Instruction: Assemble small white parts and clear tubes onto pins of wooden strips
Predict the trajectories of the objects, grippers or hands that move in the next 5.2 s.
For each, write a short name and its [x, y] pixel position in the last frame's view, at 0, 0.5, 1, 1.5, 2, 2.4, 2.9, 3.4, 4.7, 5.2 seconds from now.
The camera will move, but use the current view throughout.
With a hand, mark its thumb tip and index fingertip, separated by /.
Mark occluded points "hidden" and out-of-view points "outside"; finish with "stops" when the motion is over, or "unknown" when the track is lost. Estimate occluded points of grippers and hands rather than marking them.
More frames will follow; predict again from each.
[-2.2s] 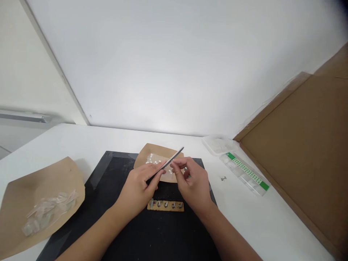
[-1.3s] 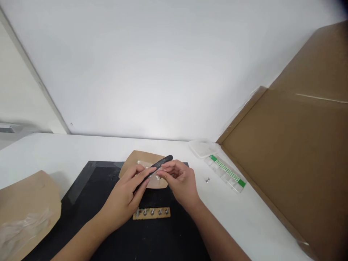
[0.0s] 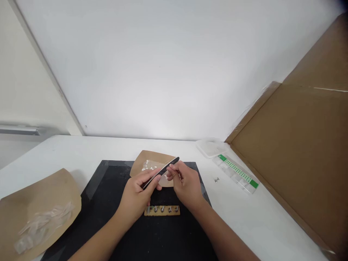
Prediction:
black curved nail file: [160, 172] [157, 171] [156, 170] [154, 166] [157, 168] [159, 169] stops
clear plastic nail tip: [166, 171] [161, 172] [159, 171] [158, 170] [165, 165] [166, 167] [166, 168] [164, 170] [168, 167] [166, 167]
left hand: [160, 176]/[163, 169] [158, 175]/[159, 168] [156, 173]/[158, 166] [154, 171]/[156, 163] [156, 173]/[159, 166] stops
right hand: [171, 167]/[170, 176] [166, 168]/[166, 176] [164, 166]/[164, 174] [164, 165]/[162, 171] [170, 162]/[168, 165] [170, 165]/[169, 164] [169, 166]/[169, 167] [167, 167]/[170, 167] [170, 168]/[170, 172] [169, 168]/[169, 171]

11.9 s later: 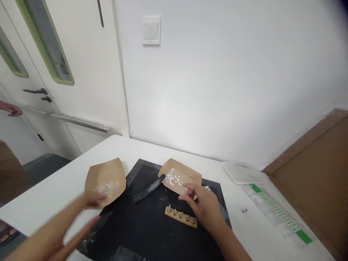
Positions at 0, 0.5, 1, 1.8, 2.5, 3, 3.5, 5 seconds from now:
clear plastic nail tip: [181, 190] [181, 192] [181, 191] [181, 192] [184, 222] [181, 223] [177, 211] [174, 209]
right hand: [182, 195]/[183, 185] [182, 196]/[182, 186] [182, 195]/[182, 186] [181, 198]/[182, 188] [176, 239]/[181, 217] [175, 244]/[179, 217] [174, 216]/[177, 204] [173, 219]/[177, 211]

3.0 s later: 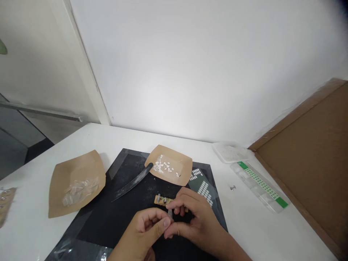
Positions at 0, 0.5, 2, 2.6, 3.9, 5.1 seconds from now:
clear plastic nail tip: [170, 215] [166, 201] [163, 200] stops
left hand: [173, 216]/[171, 228] [155, 212]/[156, 206] [154, 214]/[166, 200] [153, 207]/[160, 191] [152, 210]/[159, 196] unknown
right hand: [164, 240]/[168, 210] [163, 207]/[166, 193] [162, 211]/[166, 202] [164, 205]/[168, 206] [164, 204]/[166, 205] [168, 208]/[166, 207]

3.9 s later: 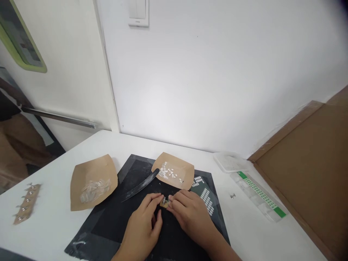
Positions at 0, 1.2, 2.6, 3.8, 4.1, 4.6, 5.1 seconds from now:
black curved nail file: [142, 186] [142, 186] [142, 186] [141, 180] [175, 162] [177, 168] [174, 168]
clear plastic nail tip: hidden hidden [171, 204] [188, 187] [191, 186] [183, 165] [177, 169]
right hand: [169, 206]/[171, 207] [173, 210]/[172, 208] [170, 215]/[173, 201] [192, 187]/[190, 190] [196, 186]/[193, 190] [186, 168]/[184, 170] [180, 167]/[181, 174]

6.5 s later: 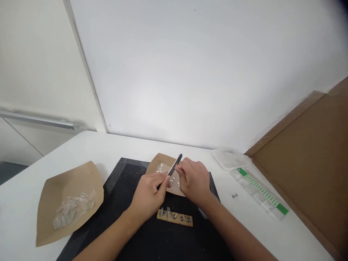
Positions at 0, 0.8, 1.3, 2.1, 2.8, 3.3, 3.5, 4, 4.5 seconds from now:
black curved nail file: [170, 173] [168, 171] [167, 172] [177, 175] [176, 172] [176, 174] [175, 176] [177, 173] [179, 169]
clear plastic nail tip: [176, 167] [173, 169] [172, 169] [188, 176] [183, 182] [182, 186] [182, 186] [181, 188] [179, 186]
left hand: [169, 177]/[169, 190] [168, 175]/[168, 188] [168, 176]/[167, 188] [172, 182]/[177, 175] [178, 183]/[182, 179] [181, 185]/[182, 186] [182, 183]/[181, 186] [183, 184]/[181, 188] [171, 183]/[175, 166]
right hand: [177, 169]/[179, 178] [175, 168]/[178, 176] [175, 168]/[178, 175] [189, 174]/[191, 174] [187, 180]/[189, 180] [188, 191]/[180, 190] [188, 192]/[179, 190] [183, 192]/[182, 189] [187, 185]/[184, 188]

